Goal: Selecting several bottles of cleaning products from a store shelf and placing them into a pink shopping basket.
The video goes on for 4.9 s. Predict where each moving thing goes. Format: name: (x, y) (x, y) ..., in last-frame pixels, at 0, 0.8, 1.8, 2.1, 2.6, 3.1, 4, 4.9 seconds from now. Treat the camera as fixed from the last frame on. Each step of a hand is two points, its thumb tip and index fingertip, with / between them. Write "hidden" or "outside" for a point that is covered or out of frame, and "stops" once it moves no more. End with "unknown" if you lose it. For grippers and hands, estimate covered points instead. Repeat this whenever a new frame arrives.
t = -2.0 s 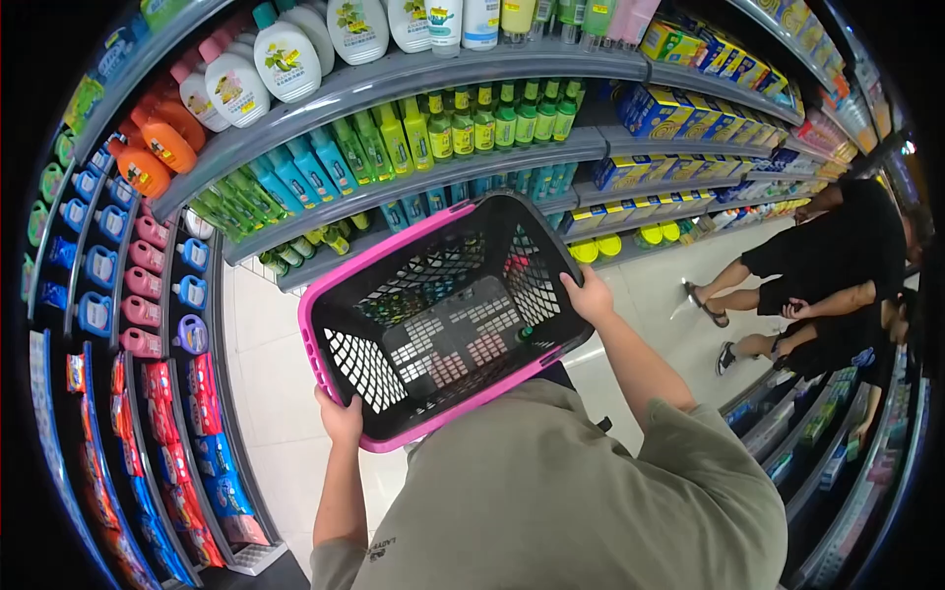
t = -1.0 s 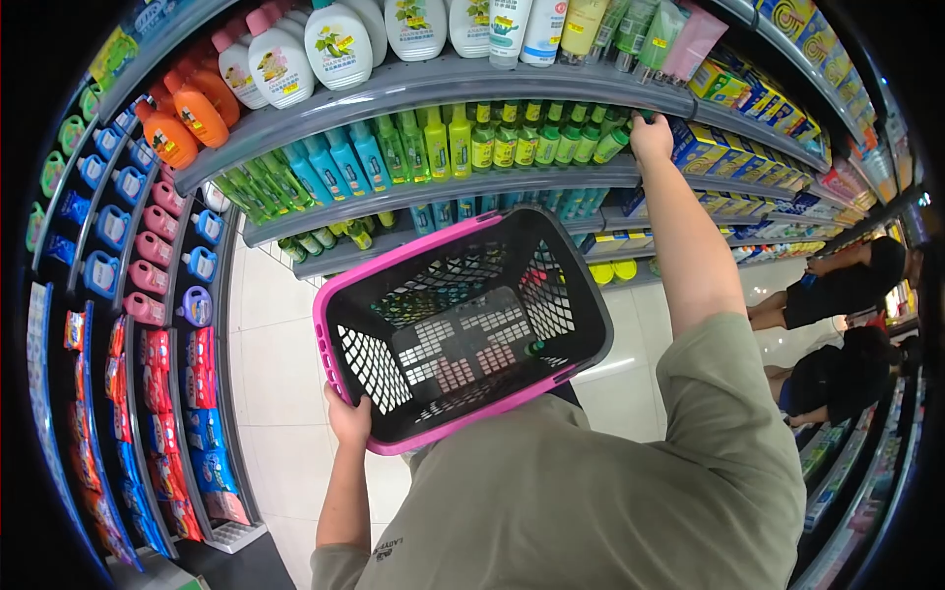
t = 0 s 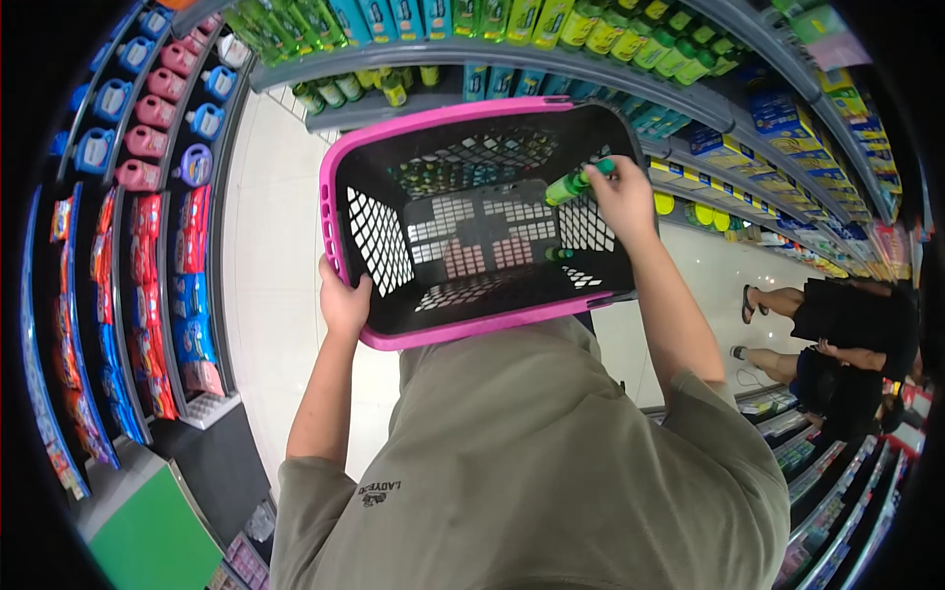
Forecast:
green bottle with green label: (579, 181) (544, 252) (550, 254) stops
right hand: (590, 170)/(601, 166) (555, 252)/(553, 249) (554, 227)/(556, 205) (640, 224)/(670, 202) (631, 236)/(652, 228) (631, 232)/(651, 229) (634, 232)/(651, 230) (695, 156)/(699, 165)

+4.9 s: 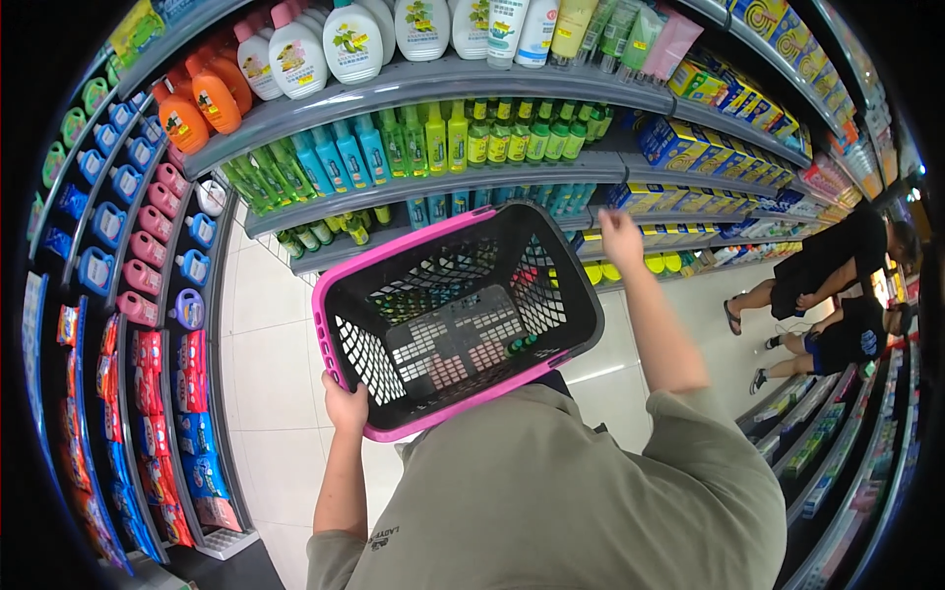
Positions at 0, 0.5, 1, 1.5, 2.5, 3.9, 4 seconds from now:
green bottle with green label: (576, 136) (576, 136) (597, 134) (589, 200) (496, 349) stops
right hand: (600, 212)/(608, 218) (583, 111)/(597, 109) (612, 122)/(622, 127) (607, 180)/(612, 177) (502, 346)/(500, 344) (576, 290)/(597, 272) (575, 291)/(596, 274)

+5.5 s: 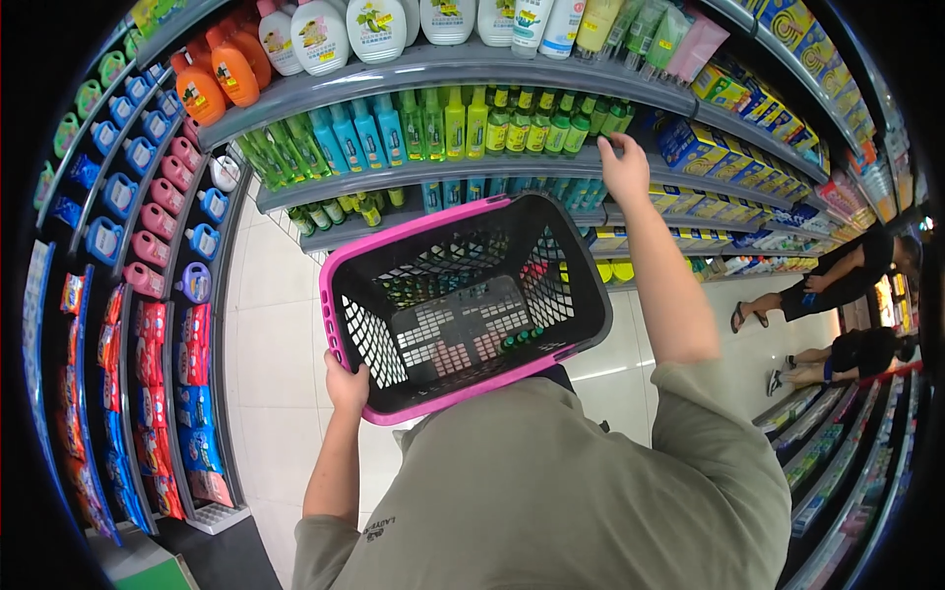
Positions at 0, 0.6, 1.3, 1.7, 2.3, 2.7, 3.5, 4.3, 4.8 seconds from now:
green bottle with green label: (579, 128) (582, 132) (602, 177) (485, 284) (486, 344) (493, 347) (488, 339) (495, 344) (494, 344)
right hand: (598, 141)/(613, 137) (591, 105)/(607, 103) (630, 163)/(632, 160) (492, 279)/(494, 265) (492, 346)/(487, 341) (506, 346)/(498, 350) (517, 290)/(512, 271) (589, 287)/(604, 282) (589, 286)/(602, 285)

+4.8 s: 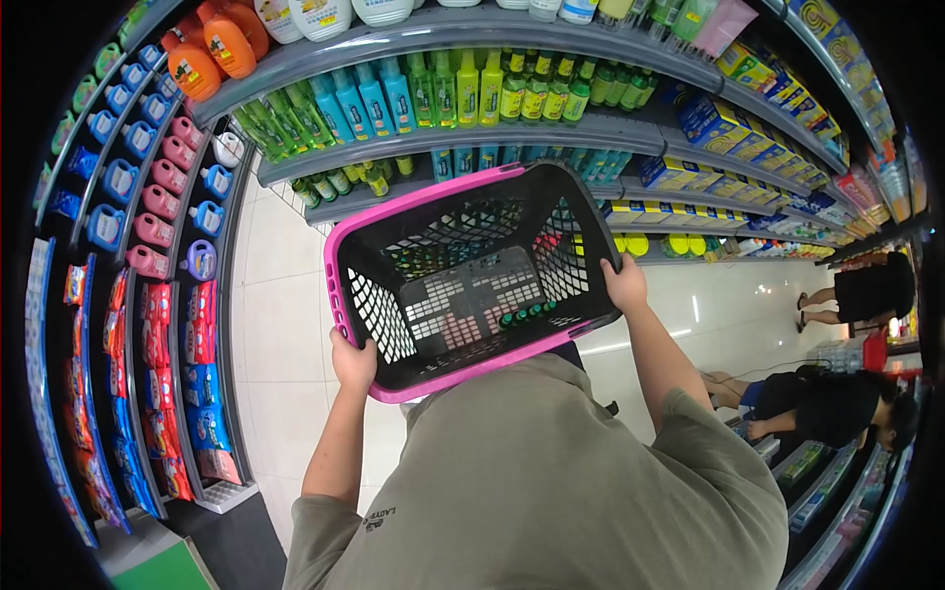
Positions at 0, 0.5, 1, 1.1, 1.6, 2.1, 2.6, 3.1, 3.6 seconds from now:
green bottle with green label: (577, 94) (577, 94) (577, 94) (577, 94) (580, 98) (627, 124) (499, 236) (482, 315) (491, 328)
right hand: (604, 260)/(618, 260) (603, 258)/(619, 259) (609, 166)/(622, 159) (601, 128)/(611, 124) (582, 74)/(602, 66) (650, 117)/(660, 123) (508, 232)/(515, 218) (490, 316)/(487, 313) (499, 334)/(497, 331)

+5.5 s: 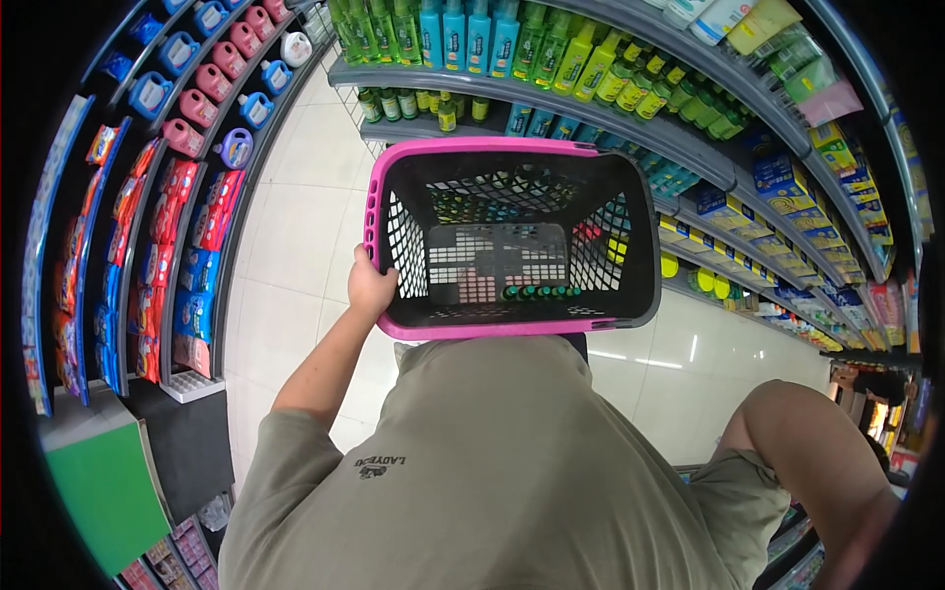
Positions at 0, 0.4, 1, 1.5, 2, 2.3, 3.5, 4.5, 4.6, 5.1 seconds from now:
green bottle with yellow label: (657, 94) (657, 94) (655, 96) (689, 118) (624, 211) (576, 243) (566, 283) stops

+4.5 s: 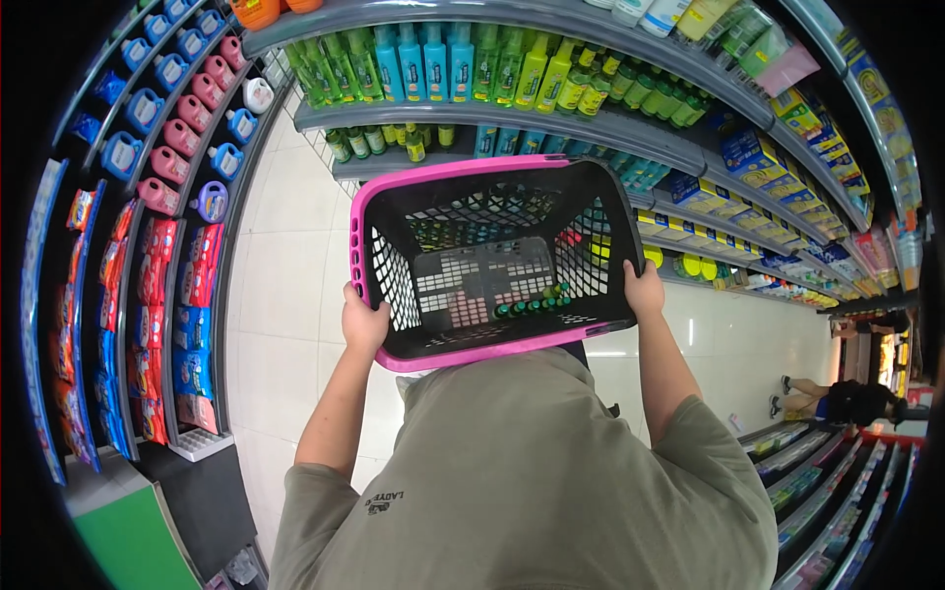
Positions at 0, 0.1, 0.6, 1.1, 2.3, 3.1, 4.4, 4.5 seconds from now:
green bottle with yellow label: (596, 88) (596, 88) (596, 88) (596, 88) (600, 87) (658, 127) (542, 298) (542, 298)
right hand: (626, 262)/(645, 266) (627, 262)/(645, 267) (627, 263)/(642, 268) (626, 262)/(640, 269) (613, 63)/(628, 63) (695, 120)/(693, 125) (558, 296)/(551, 297) (558, 296)/(551, 298)

